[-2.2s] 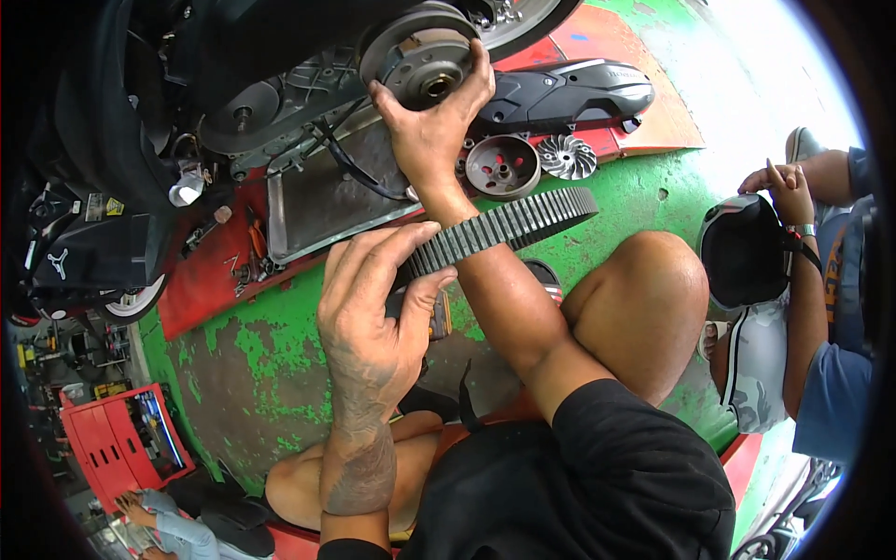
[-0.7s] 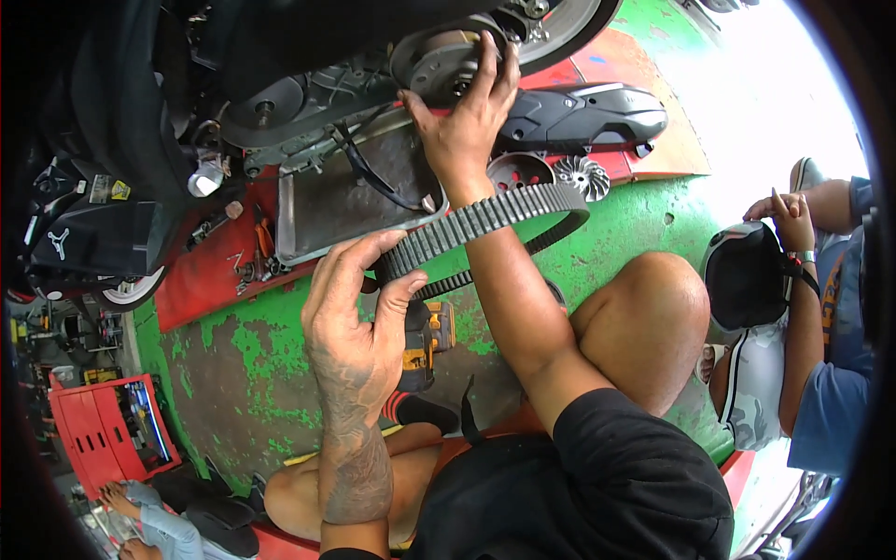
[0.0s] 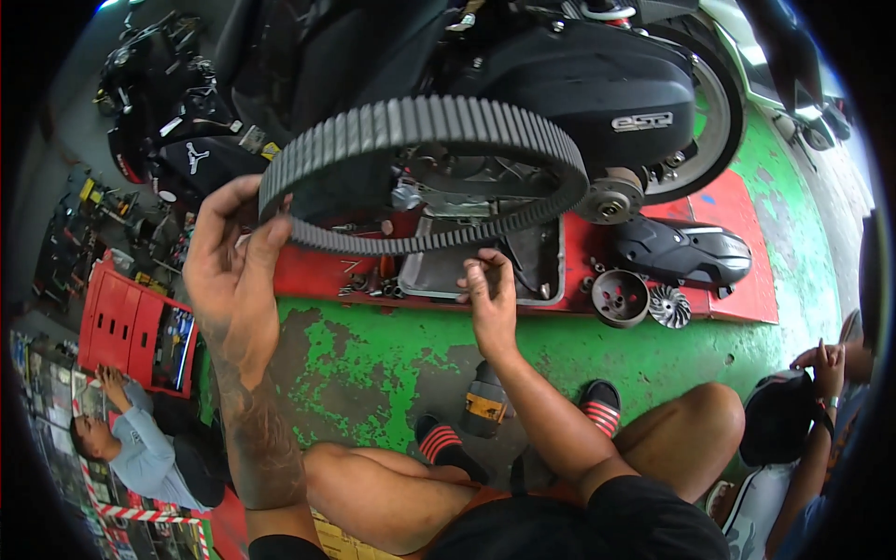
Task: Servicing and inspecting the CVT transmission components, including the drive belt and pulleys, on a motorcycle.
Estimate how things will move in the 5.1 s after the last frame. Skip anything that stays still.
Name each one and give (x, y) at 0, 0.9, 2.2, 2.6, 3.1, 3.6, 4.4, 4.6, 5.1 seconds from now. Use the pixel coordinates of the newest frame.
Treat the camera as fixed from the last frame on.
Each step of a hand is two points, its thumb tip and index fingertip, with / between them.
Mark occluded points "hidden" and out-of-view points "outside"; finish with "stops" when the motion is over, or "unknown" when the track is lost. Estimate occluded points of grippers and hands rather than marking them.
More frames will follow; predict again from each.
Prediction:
toothed rubber drive belt: (420, 161) (401, 255) (431, 255) (406, 250) (393, 260) (396, 260) (412, 257) (418, 255) (432, 258)
left hand: (279, 223)/(260, 184) (277, 282)/(268, 260) (325, 269)/(340, 275) (333, 258)/(351, 284) (335, 265)/(359, 289) (337, 271)/(357, 264) (330, 265)/(333, 235) (330, 262)/(334, 235) (315, 265)/(319, 242)
right hand: (476, 265)/(473, 261) (505, 245)/(470, 254) (488, 254)/(476, 256) (458, 269)/(439, 278) (437, 287)/(417, 299) (446, 284)/(426, 296) (495, 259)/(478, 283) (498, 258)/(482, 274) (537, 242)/(516, 260)

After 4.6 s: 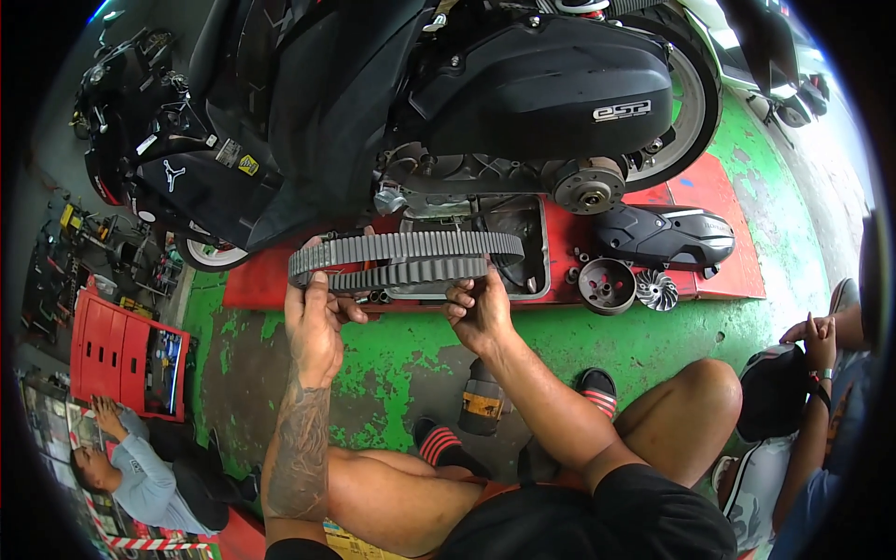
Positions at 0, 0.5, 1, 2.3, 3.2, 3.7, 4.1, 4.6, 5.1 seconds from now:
toothed rubber drive belt: (405, 259) (420, 260) (404, 223) (440, 274) (400, 291) (403, 296) (400, 277) (419, 263) (386, 278)
left hand: (318, 272)/(319, 244) (302, 276)/(304, 252) (295, 273)/(306, 268) (331, 286)/(336, 272) (317, 303)/(343, 264) (353, 311)/(376, 268) (360, 299)/(396, 292) (351, 289)/(357, 282) (300, 299)/(299, 264)
right hand: (484, 256)/(470, 273) (523, 238)/(502, 257) (477, 243)/(474, 247) (485, 241)/(467, 245) (477, 248)/(457, 240) (463, 256)/(446, 252) (470, 264)/(468, 265) (506, 232)/(509, 226) (519, 242)/(509, 218)

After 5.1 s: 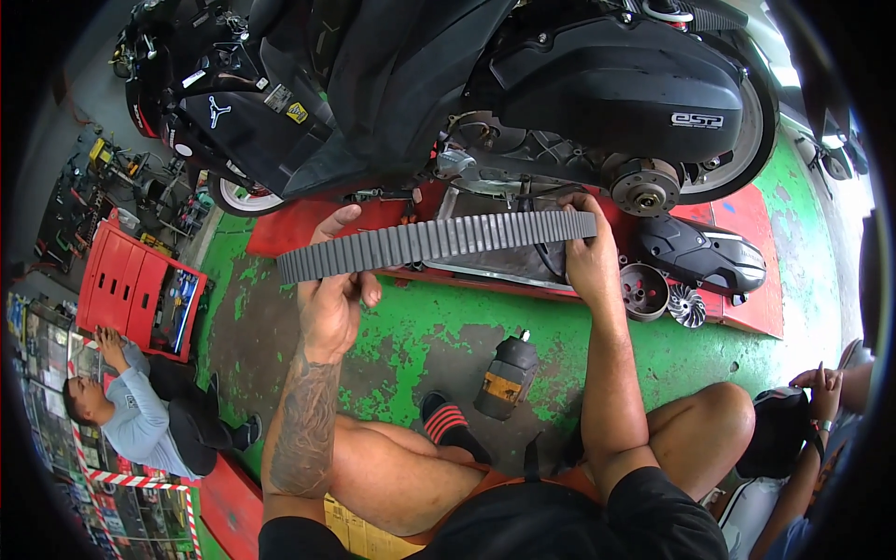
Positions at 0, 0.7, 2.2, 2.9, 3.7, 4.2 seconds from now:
toothed rubber drive belt: (437, 241) (420, 262) (329, 306) (342, 232) stops
left hand: (348, 246)/(350, 212) (379, 264)/(401, 222) (306, 352)/(310, 350) (351, 295)/(358, 298) (517, 319)/(533, 250) (482, 160)/(461, 160)
right hand: (571, 230)/(565, 205) (531, 250)/(527, 223) (443, 352)/(443, 333) (451, 349)/(452, 338) (537, 240)/(470, 218) (516, 153)/(527, 137)

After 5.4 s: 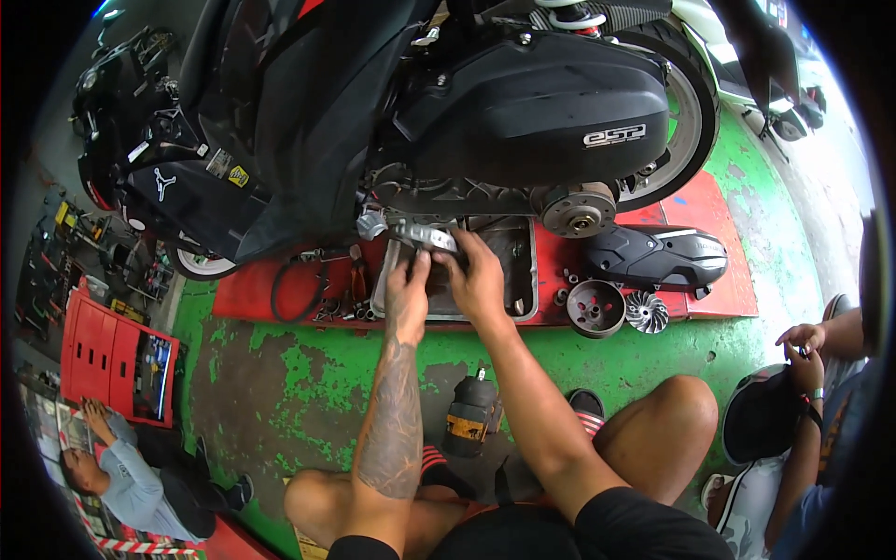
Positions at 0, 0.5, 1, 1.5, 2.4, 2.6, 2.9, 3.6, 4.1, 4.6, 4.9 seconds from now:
round silver variator pulley housing: (426, 238) (378, 348) (324, 425) (397, 333) (485, 315) (488, 312) (502, 311) (425, 344) (407, 354) (407, 354) (398, 354)
metal variator ramp plate: (426, 231) (427, 313) (413, 370) (428, 302) (438, 309) (441, 306) (463, 307) (402, 342) (345, 330) (331, 324) (332, 319)
left hand: (423, 254)/(431, 255) (404, 318)/(418, 279) (380, 337)/(407, 285) (386, 305)/(418, 278) (393, 296)/(419, 294) (409, 308)/(408, 314) (461, 344)/(462, 274) (410, 371)/(406, 301) (353, 361)/(344, 271) (291, 334)/(346, 269) (275, 307)/(348, 267)
right hand: (443, 257)/(453, 235) (427, 400)/(454, 245) (406, 442)/(424, 292) (421, 352)/(457, 247) (504, 299)/(445, 266) (502, 290)/(448, 266) (510, 290)/(463, 261) (470, 309)/(412, 291) (485, 305)/(401, 288) (484, 300)/(409, 283) (488, 300)/(413, 282)

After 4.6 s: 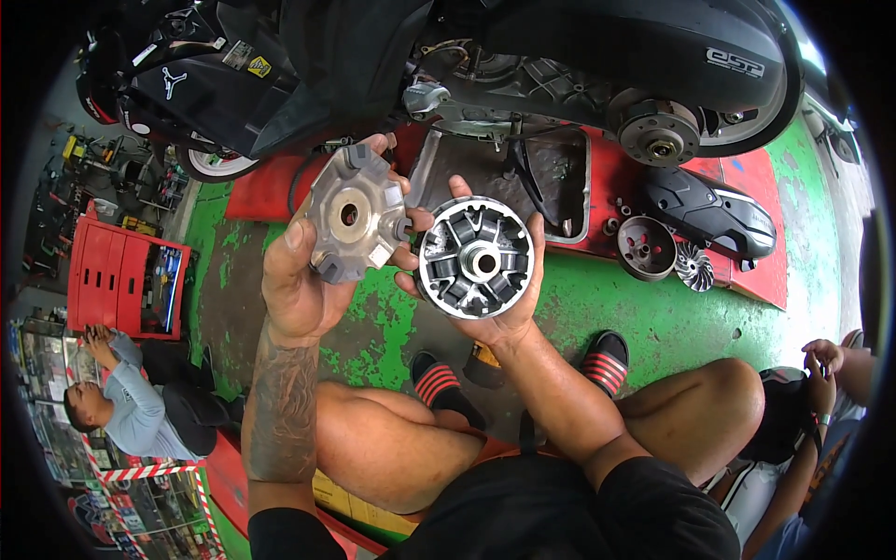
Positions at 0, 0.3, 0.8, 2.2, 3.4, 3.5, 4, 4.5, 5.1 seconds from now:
round silver variator pulley housing: (476, 258) (480, 255) (480, 253) (479, 261) (477, 253) (480, 252) (482, 248) stops
metal variator ramp plate: (356, 214) (357, 210) (335, 211) (339, 230) (467, 251) (471, 252) (474, 248) (476, 244) (484, 244)
left hand: (299, 224)/(381, 149) (282, 191)/(383, 149) (251, 201)/(365, 137) (266, 292)/(343, 158) (489, 304)/(475, 211) (493, 304)/(480, 210) (471, 298)/(455, 248) (481, 296)/(459, 249) (484, 283)/(466, 249)
right hand: (545, 209)/(455, 176) (550, 209)/(462, 175) (554, 210)/(468, 173) (567, 212)/(460, 171) (556, 222)/(474, 183) (561, 221)/(479, 181) (565, 224)/(486, 178) (568, 226)/(490, 179) (577, 235)/(489, 177)

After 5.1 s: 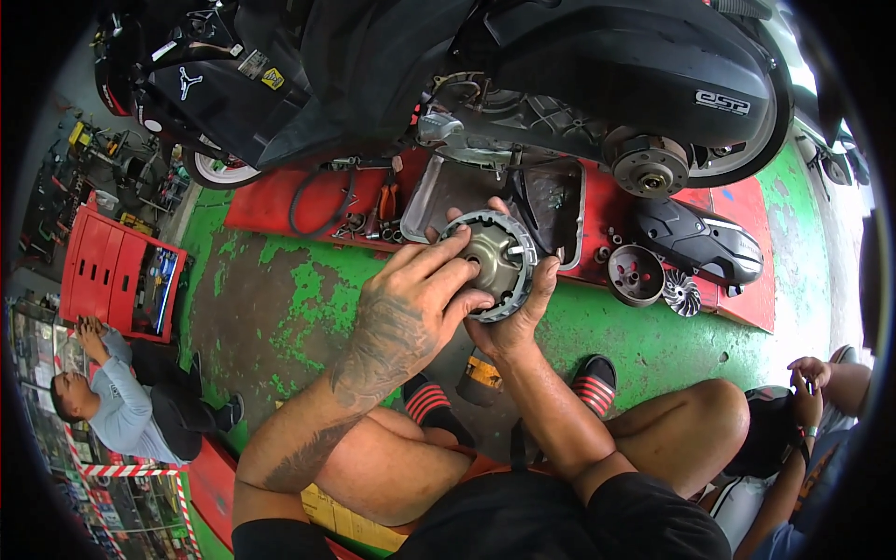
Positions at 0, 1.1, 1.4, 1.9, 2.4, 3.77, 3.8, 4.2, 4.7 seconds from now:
round silver variator pulley housing: (487, 266) (470, 270) (475, 257) (500, 237) (452, 257) (399, 265) (404, 267) (425, 275) (478, 277)
metal variator ramp plate: (484, 266) (464, 268) (465, 256) (487, 238) (449, 263) (394, 268) (398, 270) (418, 276) (471, 276)
left hand: (483, 302)/(468, 270) (456, 309)/(449, 269) (454, 295)/(447, 252) (480, 315)/(455, 235) (461, 314)/(458, 201) (409, 318)/(411, 200) (413, 322)/(419, 207) (433, 323)/(424, 229) (471, 345)/(445, 277)
right hand: (571, 260)/(491, 203) (527, 293)/(478, 208) (530, 283)/(458, 231) (499, 251)/(494, 224) (458, 269)/(457, 240) (606, 222)/(610, 212) (602, 225)/(605, 216) (595, 220)/(602, 213) (559, 235)/(468, 209)

